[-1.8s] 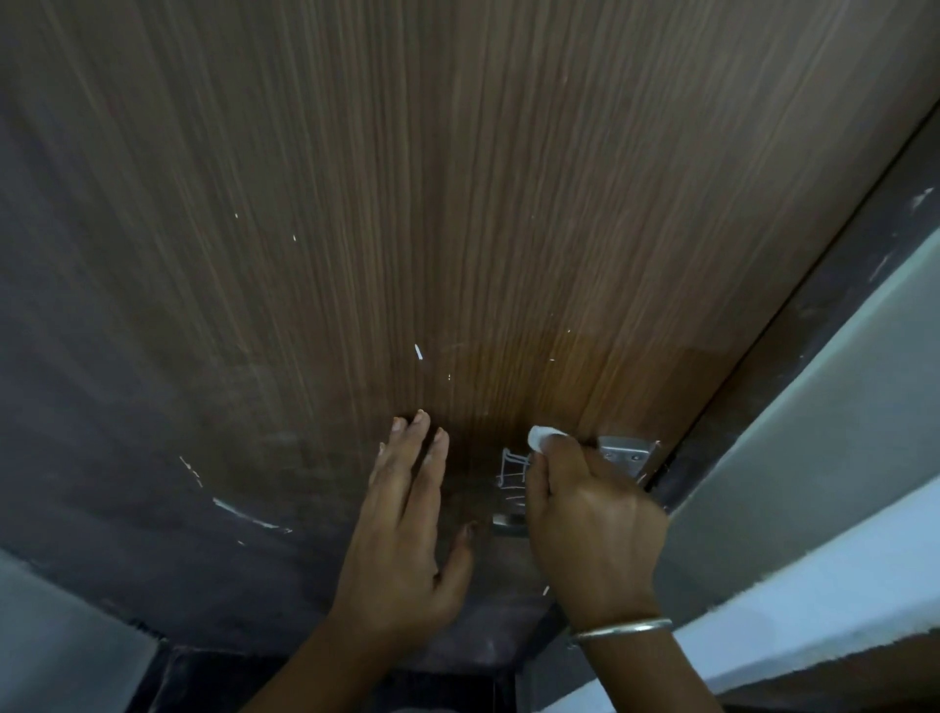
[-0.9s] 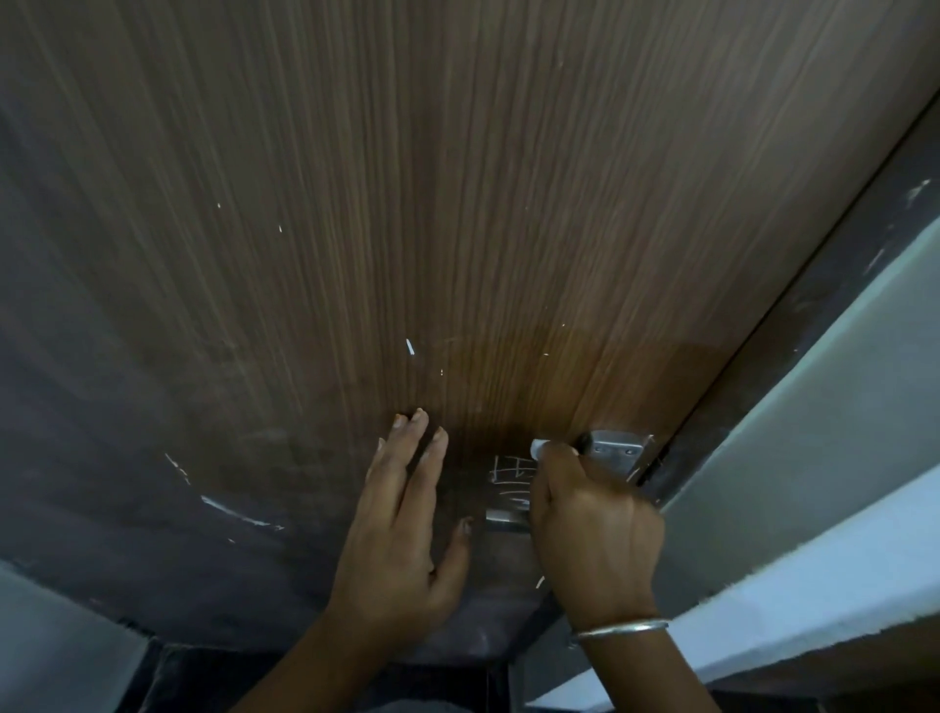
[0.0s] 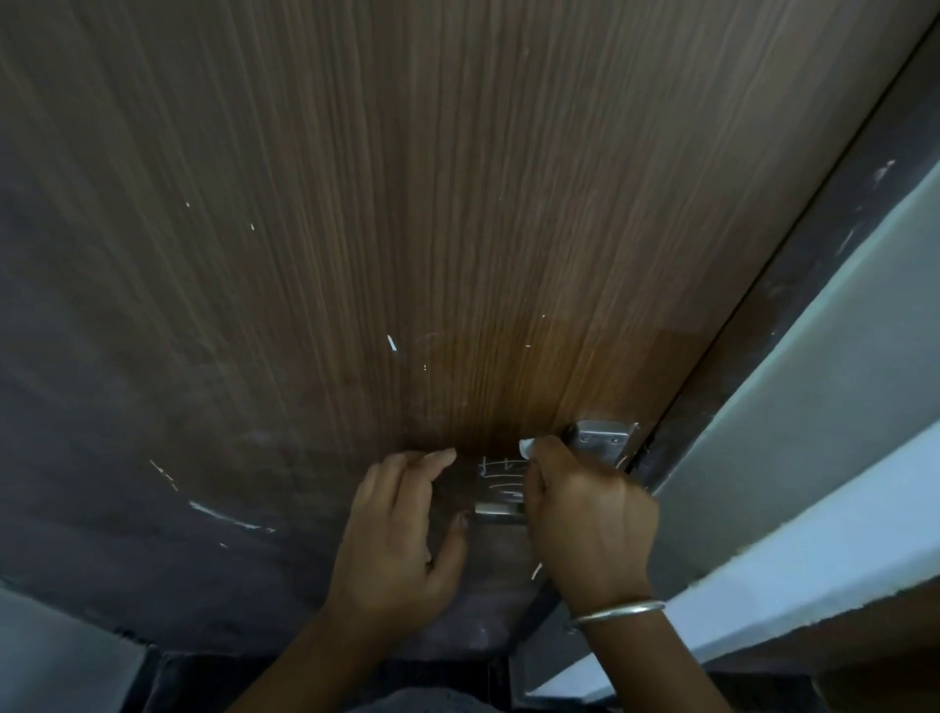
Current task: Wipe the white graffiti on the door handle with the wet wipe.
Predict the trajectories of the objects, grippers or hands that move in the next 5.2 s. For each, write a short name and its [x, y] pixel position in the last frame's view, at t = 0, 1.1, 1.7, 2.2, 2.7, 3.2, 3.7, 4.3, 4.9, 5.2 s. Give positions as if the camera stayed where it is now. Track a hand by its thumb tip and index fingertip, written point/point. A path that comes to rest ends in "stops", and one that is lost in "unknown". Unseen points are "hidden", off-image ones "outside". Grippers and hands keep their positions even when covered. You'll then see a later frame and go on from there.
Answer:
white wet wipe: [527, 448] [481, 450] [618, 460] [645, 428] [644, 428] [630, 454] [617, 473] [602, 495] [584, 499] [559, 521]
left hand: [464, 514]/[454, 449] [461, 501]/[479, 449] [543, 527]/[540, 453] [542, 532]/[543, 473] [538, 533]/[537, 479] [526, 525]/[533, 486] [531, 564]/[527, 517] [534, 580]/[525, 520] [534, 587]/[520, 516] [532, 583]/[515, 515]
right hand: [542, 451]/[534, 471] [464, 485]/[464, 478] [608, 460]/[631, 475] [642, 447]/[645, 434] [650, 448]/[640, 427] [633, 477]/[630, 450] [620, 495]/[613, 465] [602, 517]/[594, 499] [558, 515]/[576, 502] [558, 528]/[568, 520]

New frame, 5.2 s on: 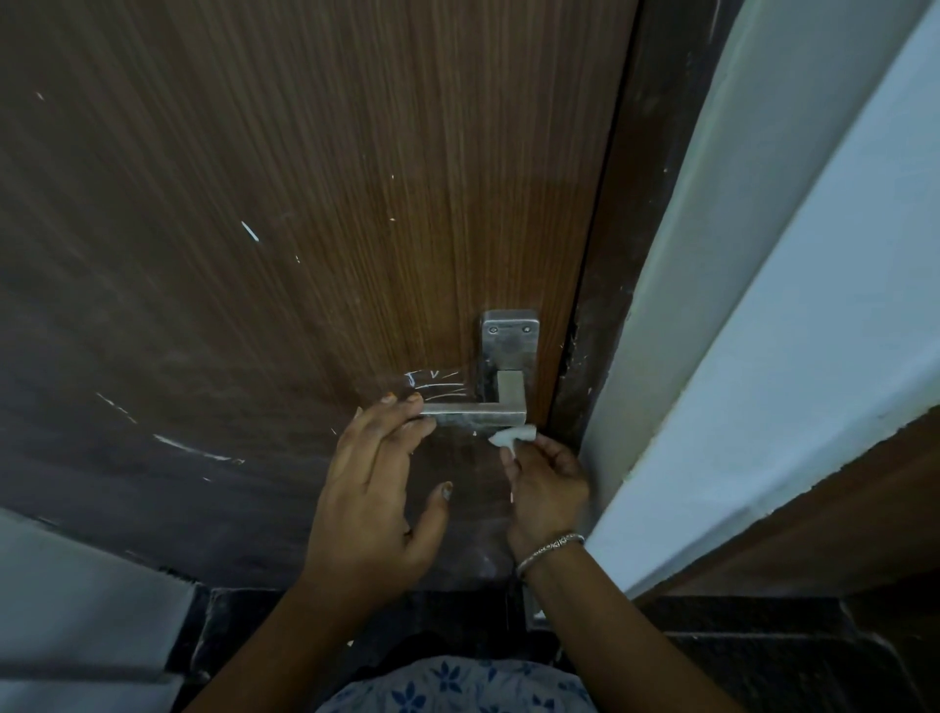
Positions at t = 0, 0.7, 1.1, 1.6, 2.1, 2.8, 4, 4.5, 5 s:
white wet wipe: [513, 435] [498, 434] [487, 444] [477, 440] [456, 439] [402, 419] [407, 402] [405, 376] [427, 403]
left hand: [445, 479]/[430, 416] [445, 477]/[428, 417] [420, 498]/[389, 431] [404, 517]/[376, 454] [374, 533]/[343, 474] [377, 488]/[372, 450] [395, 427]/[409, 403] [372, 389]/[404, 373] [389, 400]/[423, 421]
right hand: [513, 442]/[521, 434] [497, 438]/[506, 435] [485, 449]/[486, 441] [482, 452]/[489, 438] [454, 444]/[455, 438] [403, 430]/[400, 425] [403, 430]/[401, 413] [414, 391]/[413, 392] [433, 431]/[432, 433]

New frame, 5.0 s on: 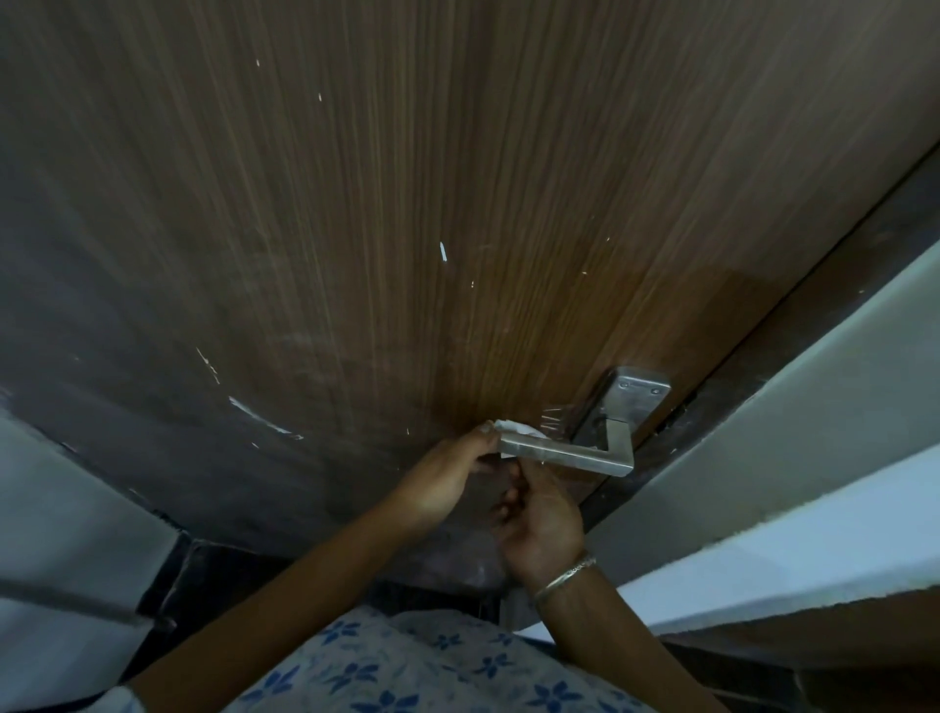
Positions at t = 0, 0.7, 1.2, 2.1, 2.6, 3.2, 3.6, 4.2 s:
white wet wipe: [519, 431] [550, 401] [533, 446] [561, 421] [548, 443] [473, 409] [464, 321] [519, 282]
left hand: [489, 422]/[529, 453] [483, 364]/[556, 402] [490, 411]/[527, 445] [497, 361]/[572, 432] [499, 390]/[552, 449] [452, 419]/[479, 413] [441, 360]/[469, 339] [500, 322]/[505, 282]
right hand: [508, 454]/[510, 457] [526, 460]/[537, 416] [533, 474]/[529, 463] [514, 502]/[537, 444] [513, 518]/[537, 453] [415, 537]/[450, 430] [484, 365]/[480, 327] [532, 304]/[531, 267]

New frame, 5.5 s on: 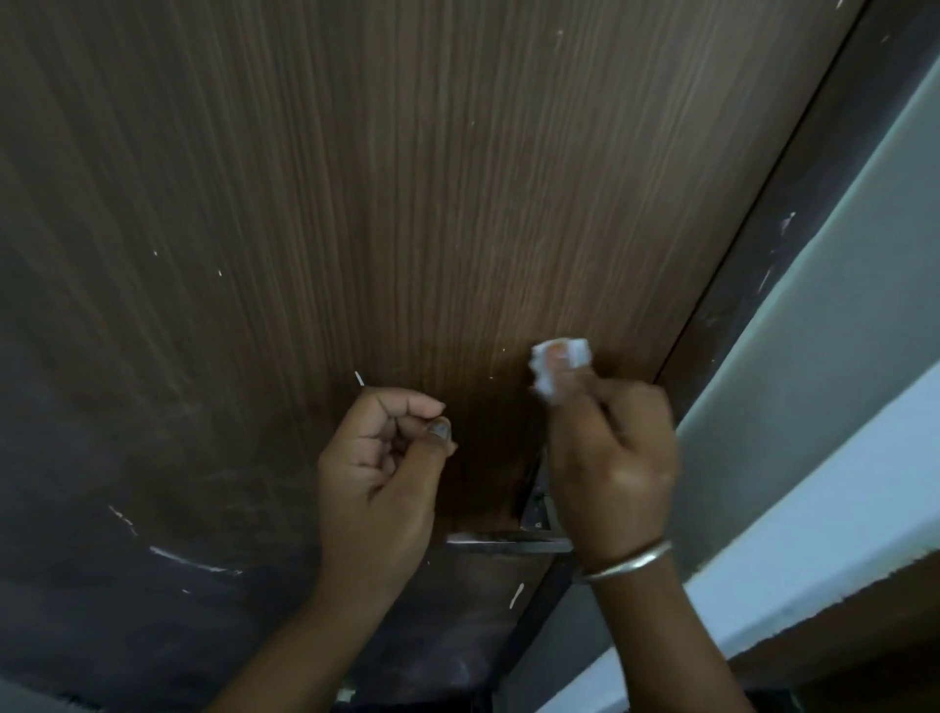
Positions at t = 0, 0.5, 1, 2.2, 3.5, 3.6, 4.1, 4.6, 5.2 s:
white wet wipe: [560, 363] [660, 407] [578, 476] [542, 518] [559, 539] [539, 540] [521, 567] [606, 615] outside
left hand: [448, 426]/[451, 412] [483, 452]/[488, 442] [463, 480]/[472, 471] [444, 491]/[455, 485] [444, 506]/[447, 501] [461, 521]/[464, 504] [515, 585]/[537, 508] [604, 622]/[595, 593] outside
right hand: [555, 378]/[560, 346] [658, 421]/[676, 407] [599, 471]/[588, 472] [578, 552]/[555, 530] [559, 547]/[565, 535] [534, 554]/[547, 534] [530, 590]/[548, 506] [617, 634]/[620, 617] outside

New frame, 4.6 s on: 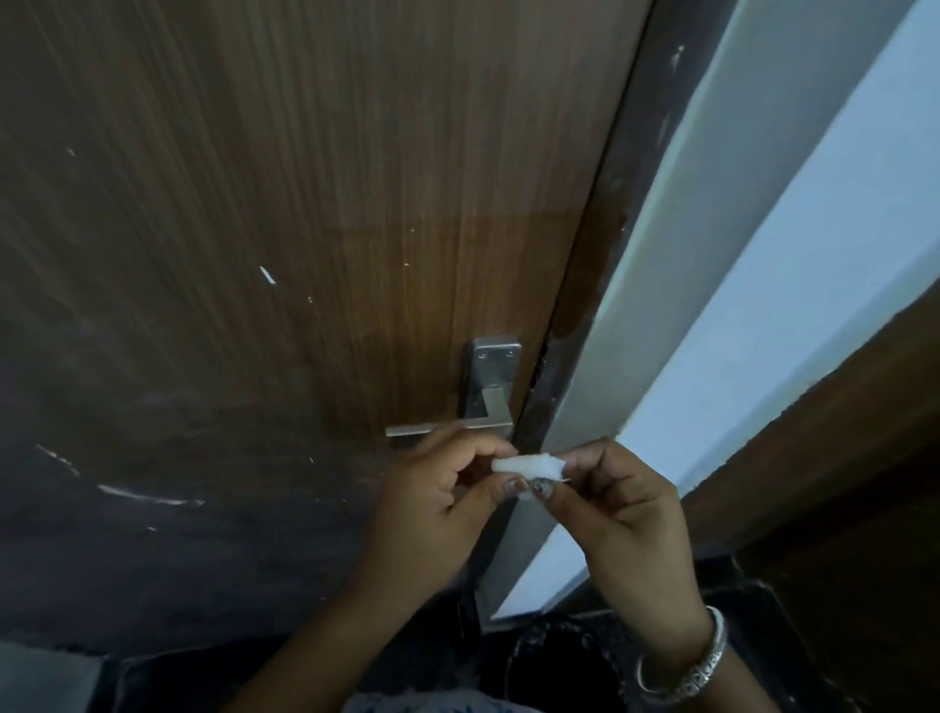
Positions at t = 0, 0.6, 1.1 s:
white wet wipe: [529, 469] [698, 680] [666, 705]
left hand: [528, 475]/[522, 455] [670, 678]/[694, 672] outside/[649, 682]
right hand: [537, 481]/[540, 467] [717, 685]/[703, 666] outside/[682, 685]

